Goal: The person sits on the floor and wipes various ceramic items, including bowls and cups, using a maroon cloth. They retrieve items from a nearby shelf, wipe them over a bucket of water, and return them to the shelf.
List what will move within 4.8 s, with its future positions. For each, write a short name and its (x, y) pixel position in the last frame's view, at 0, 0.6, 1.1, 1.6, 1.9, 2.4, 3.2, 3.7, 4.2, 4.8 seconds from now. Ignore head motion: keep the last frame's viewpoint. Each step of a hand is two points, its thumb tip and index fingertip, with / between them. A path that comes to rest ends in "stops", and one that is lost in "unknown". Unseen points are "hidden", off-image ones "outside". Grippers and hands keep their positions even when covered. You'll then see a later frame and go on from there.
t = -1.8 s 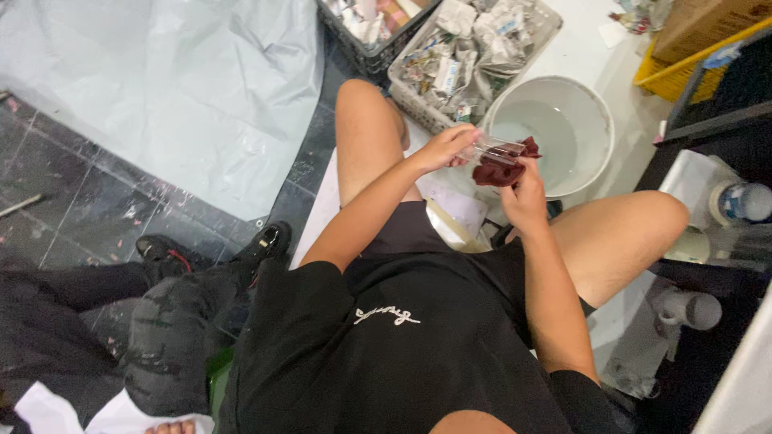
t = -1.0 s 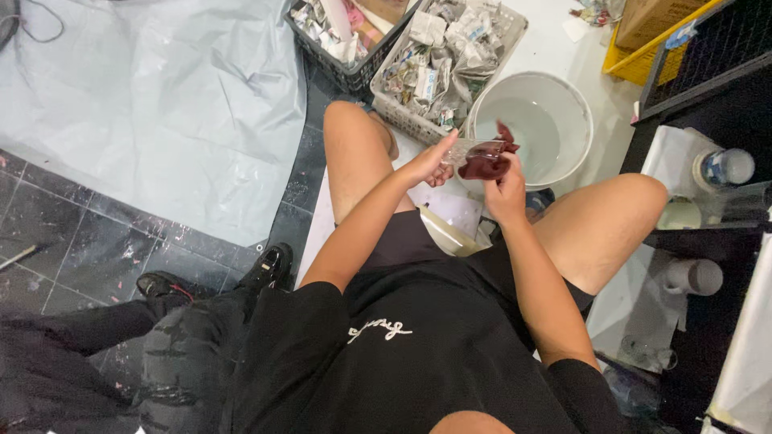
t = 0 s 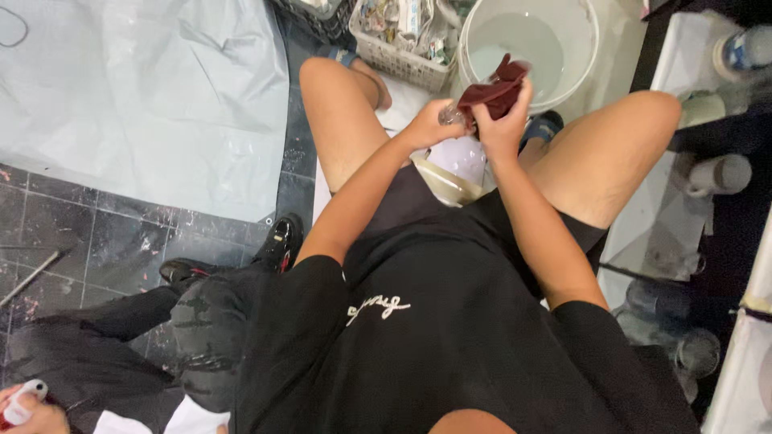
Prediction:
maroon cloth: (496, 90) (465, 101) (487, 79) (502, 76) (520, 94) (486, 112) (490, 101) (490, 107) (481, 107) (478, 119)
tall clear drinking glass: (464, 108) (464, 115) (466, 100) (475, 117) (476, 115) (457, 116) (463, 87) (455, 103) (453, 100) (451, 112)
left hand: (468, 131)/(470, 118) (445, 142)/(460, 148) (473, 120)/(469, 101) (452, 147)/(465, 146) (449, 151)/(469, 147) (444, 146)/(441, 134) (450, 109)/(451, 84) (428, 70)/(431, 104) (442, 104)/(445, 80) (428, 87)/(431, 114)
right hand: (475, 104)/(512, 78) (462, 124)/(459, 87) (464, 95)/(485, 62) (527, 79)/(513, 67) (566, 92)/(542, 78) (478, 131)/(478, 99) (474, 117)/(475, 95) (465, 137)/(453, 110) (471, 115)/(471, 100) (459, 144)/(458, 118)

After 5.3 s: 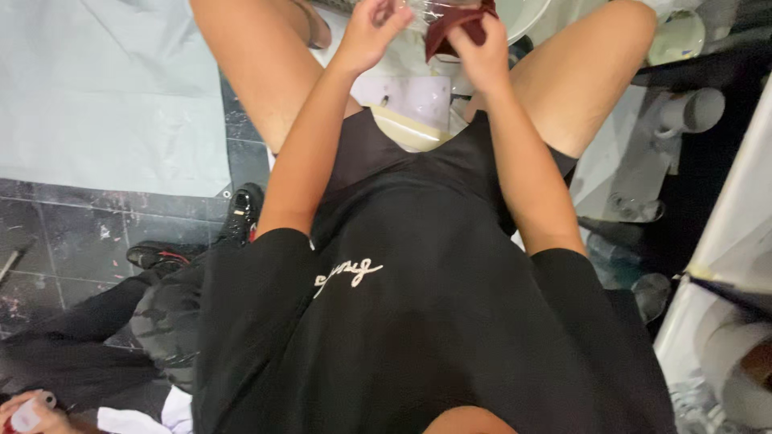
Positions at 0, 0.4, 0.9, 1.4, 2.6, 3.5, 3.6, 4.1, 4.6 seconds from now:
maroon cloth: (456, 28) (473, 20) (447, 37) (451, 27) (460, 31) (455, 36) (452, 35) (430, 23) (438, 29)
tall clear drinking glass: (422, 10) (435, 17) (416, 38) (430, 10) (421, 29) (427, 38) (427, 38) (425, 27) (433, 38)
left hand: (410, 14)/(407, 6) (409, 6)/outside outside/(409, 36) outside (387, 10)/(407, 39) (409, 42)/(410, 24) (406, 37)/(409, 42) (417, 75)/(420, 39) (434, 83)/(424, 51)
right hand: (452, 24)/(454, 15) (465, 22)/(464, 14) (436, 71)/(433, 42) (439, 46)/(441, 19) (451, 47)/(451, 25) (450, 45)/(449, 29) (450, 45)/(451, 29) (447, 34)/(431, 19) (437, 61)/(437, 24)

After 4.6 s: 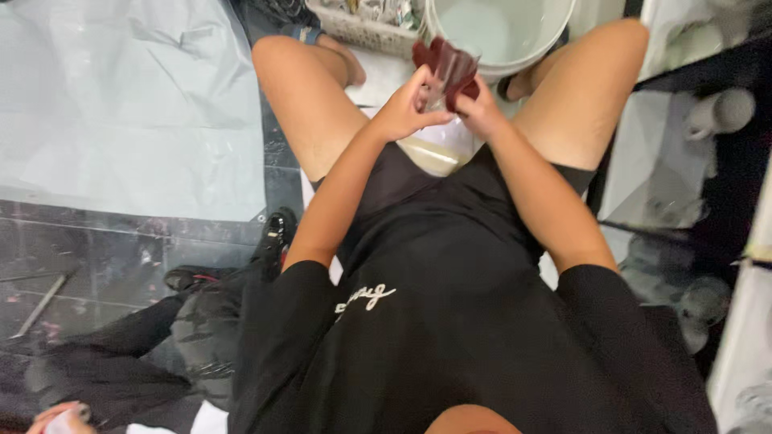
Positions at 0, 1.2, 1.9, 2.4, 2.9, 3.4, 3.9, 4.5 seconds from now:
maroon cloth: (449, 70) (434, 107) (428, 98) (451, 140) (564, 126) (592, 103) (594, 85) (570, 98)
tall clear drinking glass: (444, 80) (436, 107) (416, 102) (413, 96) outside hidden hidden hidden
left hand: (446, 120)/(435, 92) (431, 101)/(424, 110) (416, 76)/(413, 98) (423, 81)/(421, 101) outside outside unknown
right hand: (450, 99)/(447, 66) (429, 120)/(421, 87) (420, 121)/(427, 73) (458, 127)/(440, 105) (587, 134)/(552, 111) (633, 109)/(598, 79) (627, 93)/(592, 65) (621, 98)/(581, 66)

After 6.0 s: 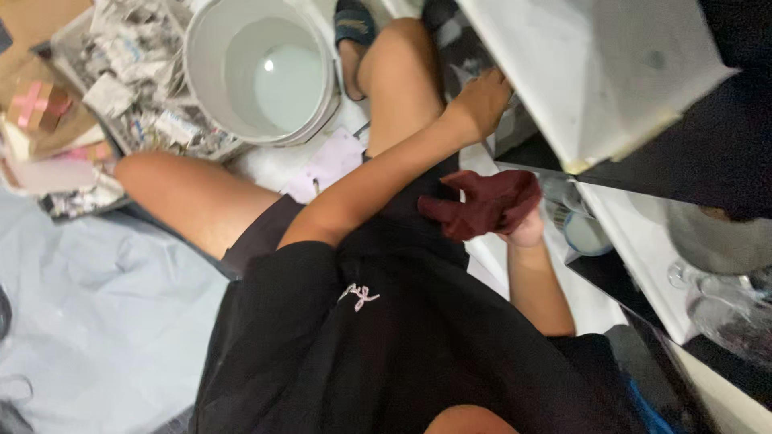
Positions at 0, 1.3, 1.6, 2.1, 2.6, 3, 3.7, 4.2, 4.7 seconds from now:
maroon cloth: (485, 203) (322, 50) (302, 73) (300, 121) (296, 93) (303, 107) (283, 127) (284, 140) (303, 166)
small slender shot glass: hidden (260, 93) (235, 122) (256, 139) (264, 137) (262, 135) (275, 148) (266, 146) (255, 171)
left hand: (506, 104)/(514, 78) (250, 78)/(271, 70) (254, 114)/(255, 107) (276, 145)/(252, 125) (261, 131)/(281, 127) (274, 136)/(268, 121) (287, 145)/(287, 144) (279, 159)/(274, 146) (260, 168)/(259, 165)
right hand: (521, 202)/(483, 205) (361, 24)/(321, 27) (323, 82)/(318, 82) (292, 117)/(288, 116) (297, 107)/(289, 93) (305, 95)/(300, 88) (287, 127)/(278, 131) (281, 135)/(267, 120) (287, 161)/(284, 152)

